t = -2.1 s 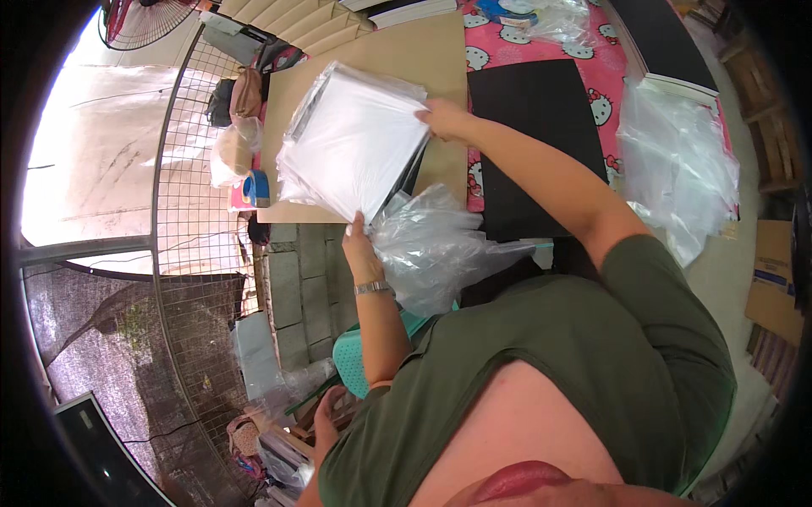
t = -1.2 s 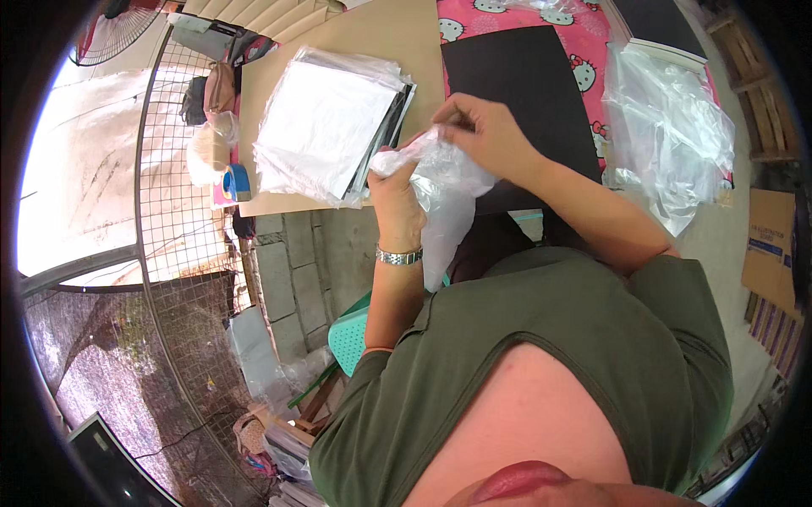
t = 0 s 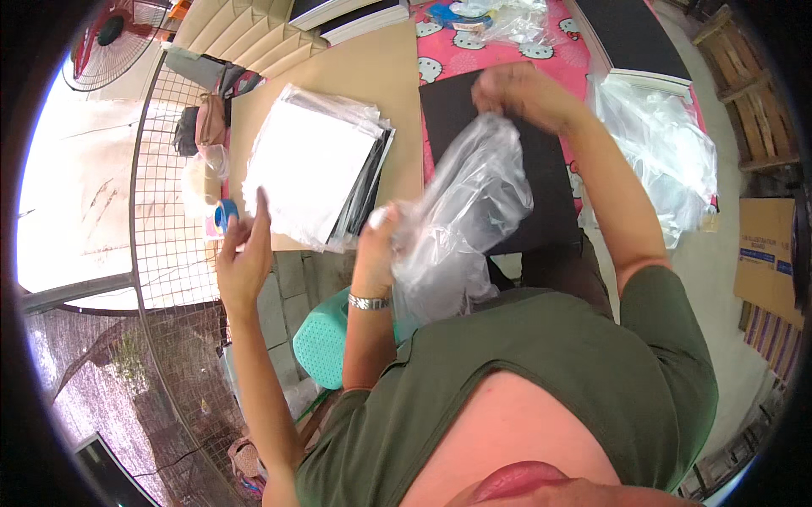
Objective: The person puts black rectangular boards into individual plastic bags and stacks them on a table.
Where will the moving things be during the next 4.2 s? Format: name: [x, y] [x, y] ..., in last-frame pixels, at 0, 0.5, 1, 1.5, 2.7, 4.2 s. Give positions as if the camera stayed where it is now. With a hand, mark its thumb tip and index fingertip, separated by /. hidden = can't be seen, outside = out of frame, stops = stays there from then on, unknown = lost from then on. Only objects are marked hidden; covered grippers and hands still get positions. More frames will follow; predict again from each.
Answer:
bunch of clear plastic bags: [457, 222] [467, 206] [449, 203] [388, 219] [344, 291] [438, 175]
blue tape dispenser: [457, 16] [450, 16] [382, 98] [273, 199] [247, 264] hidden
crumpled clear plastic wrapping: [518, 22] [518, 22] [445, 34] [451, 19] [446, 113] [442, 46]
white plastic wad: hidden hidden [405, 82] [464, 42] [437, 36] [557, 9]
left hand: [394, 202]/[402, 207] [429, 161]/[432, 166] [382, 115]/[390, 118] [288, 229]/[295, 222] [269, 260]/[252, 260] [425, 89]/[389, 71]
right hand: [484, 86]/[482, 101] [458, 29]/[468, 20] [397, 91]/[401, 88] [476, 19]/[490, 20] [451, 44]/[453, 14] [580, 5]/[585, 3]

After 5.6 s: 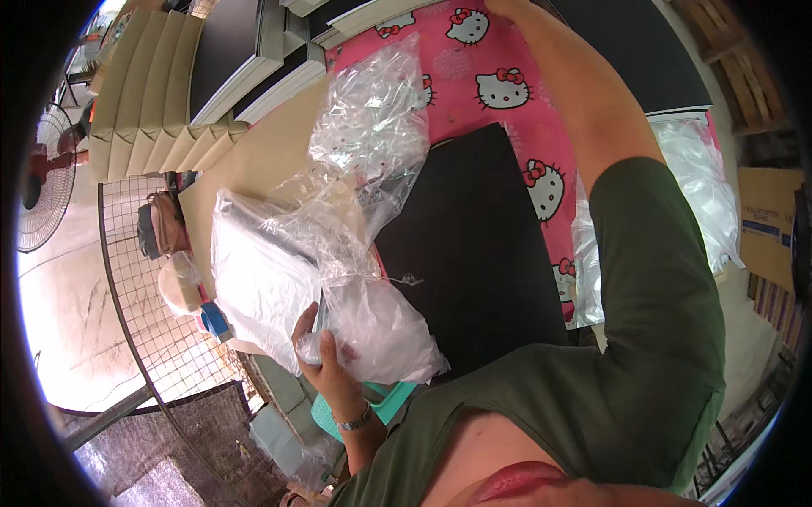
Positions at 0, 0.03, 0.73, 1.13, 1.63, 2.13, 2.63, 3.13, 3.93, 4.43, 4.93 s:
bunch of clear plastic bags: [381, 330] [380, 330] [362, 358] [360, 353] [366, 341] [388, 382] [426, 434] [424, 428] [393, 421] [387, 340] [400, 297]
crumpled clear plastic wrapping: [368, 124] [368, 124] [368, 124] [370, 118] [531, 29] [497, 105] stops
black board: [472, 247] [472, 247] [472, 247] [472, 247] [472, 247] [472, 247] [472, 247] [472, 247] [472, 247] [472, 247] [484, 271]
clear plastic bag: hidden hidden hidden hidden hidden hidden hidden hidden [443, 422] [428, 231] [429, 168]
left hand: [326, 328]/[310, 312] [326, 328]/[310, 312] [308, 375]/[294, 355] [301, 360]/[290, 342] [310, 362]/[297, 339] [394, 395]/[363, 370] [386, 427]/[375, 425] [392, 414]/[375, 392] [315, 399]/[343, 379] [320, 255]/[333, 248] [361, 185]/[366, 188]
right hand: [493, 3]/outside [491, 3]/outside [435, 75]/[428, 72] [391, 200]/[373, 197] [489, 72]/[483, 29] [397, 263]/[359, 198] [451, 399]/[433, 395] [402, 388]/[399, 390] [509, 379]/[506, 368] [519, 178]/[493, 152] [497, 127]/[500, 121]

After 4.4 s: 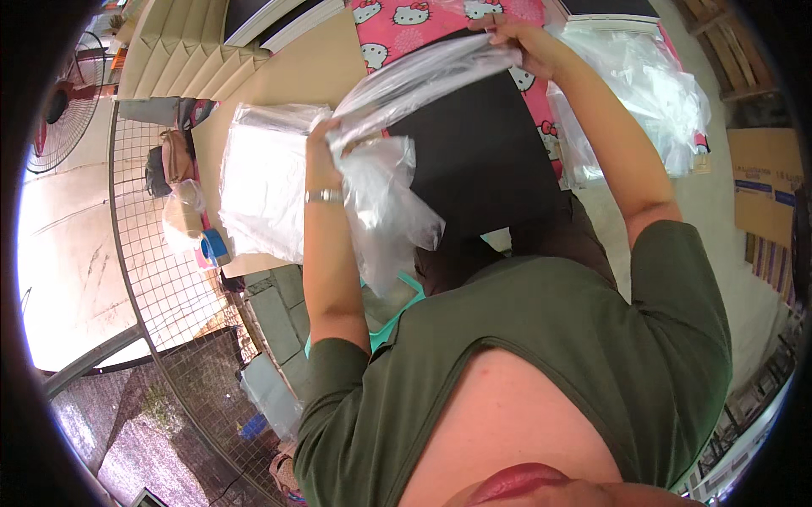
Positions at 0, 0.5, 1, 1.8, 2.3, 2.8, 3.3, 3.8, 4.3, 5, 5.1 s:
bunch of clear plastic bags: [387, 209] [400, 185] [335, 186] [448, 250] [438, 296] [368, 288] [386, 271] [402, 240] [421, 299] [427, 273] [409, 283]
black board: [476, 150] [478, 155] [455, 123] [444, 114] [441, 179] [266, 190] [275, 187] stops
clear plastic bag: [425, 79] [426, 62] [337, 25] [440, 119] [438, 182] [266, 189] [275, 187] stops
clear plastic bag: hidden hidden hidden hidden hidden hidden hidden hidden [447, 232] [473, 186] [484, 189]
left hand: [332, 120]/[344, 118] [369, 82]/[373, 87] [252, 65]/[251, 70] [394, 214]/[404, 211] [405, 276]/[402, 295] [288, 267]/[296, 270] [346, 229]/[339, 207] [375, 212]/[361, 203] [380, 280]/[381, 258] [400, 274]/[398, 255] [358, 251]/[375, 228]
right hand: [492, 40]/[473, 30] [480, 36]/[483, 34] outside [546, 143]/[537, 133] [533, 243]/[531, 238] [305, 153]/[321, 152] [379, 195]/[362, 163] [389, 158]/[393, 156] [505, 112]/[475, 124] [521, 95]/[500, 87] [516, 89]/[497, 77]

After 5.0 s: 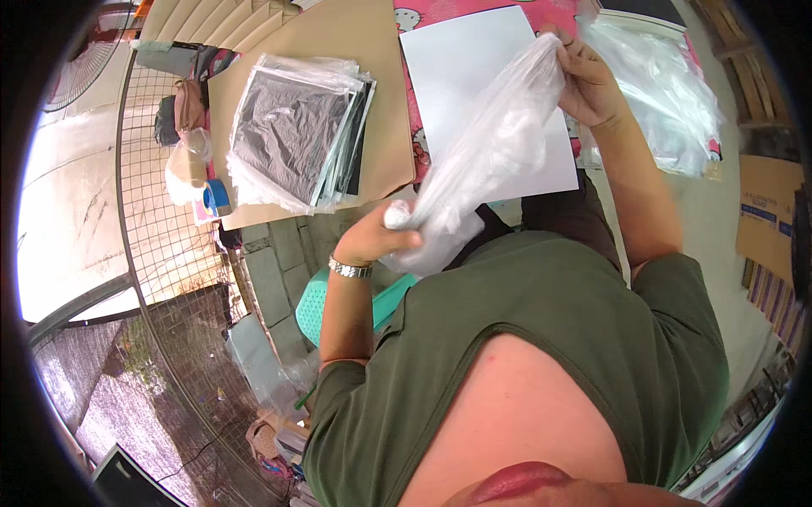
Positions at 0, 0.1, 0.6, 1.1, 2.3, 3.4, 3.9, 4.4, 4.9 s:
bunch of clear plastic bags: [438, 228] [420, 235] [416, 145] [349, 112] [463, 247] [368, 215] [417, 199] [448, 180] [470, 193]
white board: [469, 89] [469, 89] [497, 118] [460, 74] [478, 146] [286, 130] stops
clear plastic bag: [501, 133] [510, 141] [462, 32] outside [478, 146] [286, 130] stops
left hand: [411, 226]/[411, 207] [372, 195]/[391, 175] [404, 38]/[401, 43] outside/[300, 4] [436, 243]/[434, 243] [343, 185]/[326, 161] [381, 158]/[368, 146] [409, 145]/[389, 129] [404, 167]/[407, 154]
right hand: [554, 57]/[534, 48] [548, 56]/[530, 44] [521, 15]/[523, 11] outside [560, 223]/[561, 203] [361, 178]/[335, 150] [407, 143]/[414, 146] [420, 82]/[420, 84] [473, 77]/[461, 89]

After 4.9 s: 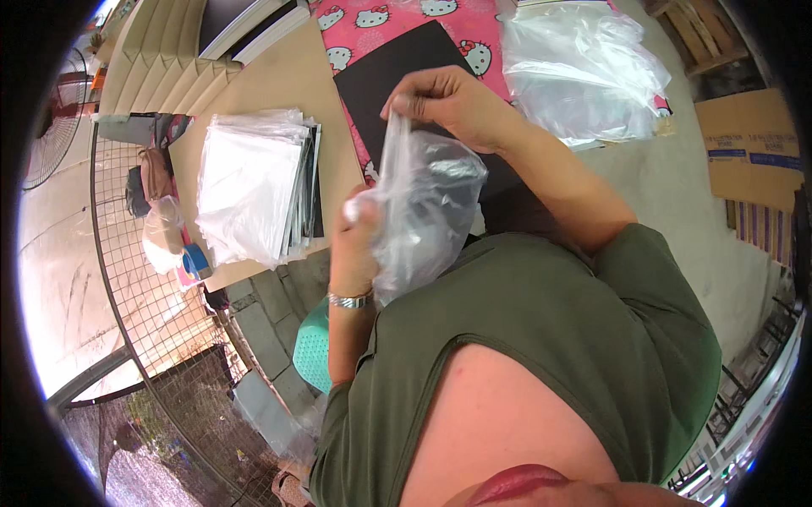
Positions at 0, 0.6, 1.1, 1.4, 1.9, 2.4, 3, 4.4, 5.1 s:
bunch of clear plastic bags: [421, 213] [346, 267] [372, 246] [361, 197] [370, 183] [331, 160] [372, 216] [344, 269] [361, 193]
black board: [400, 76] [400, 76] [400, 76] [400, 76] [450, 116] [419, 109] [341, 56] [240, 189] [238, 181]
clear plastic bag: hidden [412, 220] [433, 110] [380, 69] [392, 57] [331, 26] [343, 63] [242, 188] [238, 181]
left hand: [356, 201]/[359, 188] [336, 233]/[342, 211] [343, 183]/[354, 177] [315, 96]/[325, 93] [339, 70]/[343, 78] [251, 64]/[256, 66] [287, 142]/[299, 138] [260, 261]/[262, 263] [327, 182]/[321, 164]
right hand: [398, 102]/[390, 117] [459, 133]/[459, 138] [471, 12]/[454, 12] [435, 24]/[424, 18] [444, 26]/[449, 26] outside [493, 45]/[477, 39] [300, 159]/[302, 144] [350, 137]/[356, 137]

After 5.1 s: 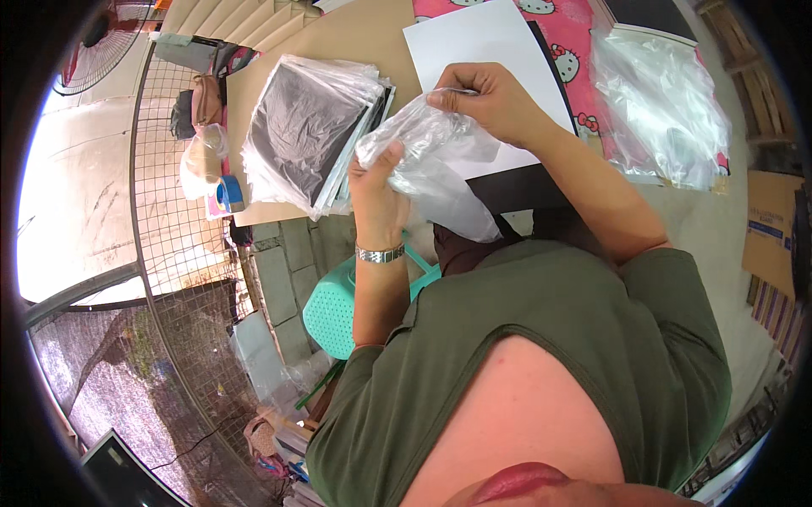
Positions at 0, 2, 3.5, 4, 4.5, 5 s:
bunch of clear plastic bags: [431, 165] [437, 197] [404, 172] [408, 127] [352, 130] [381, 281]
white board: [488, 63] [488, 63] [488, 63] [483, 92] [479, 54] [517, 183]
clear plastic bag: hidden hidden [450, 89] [444, 37] outside [507, 188]
left hand: [399, 145]/[395, 126] [372, 133]/[392, 128] [361, 92]/[380, 94] [386, 39]/[390, 45] [288, 15]/[299, 13] [382, 200]/[385, 191]
right hand: [434, 107]/[439, 108] [456, 190]/[465, 196] [530, 15]/[518, 9] outside outside [600, 148]/[586, 133]

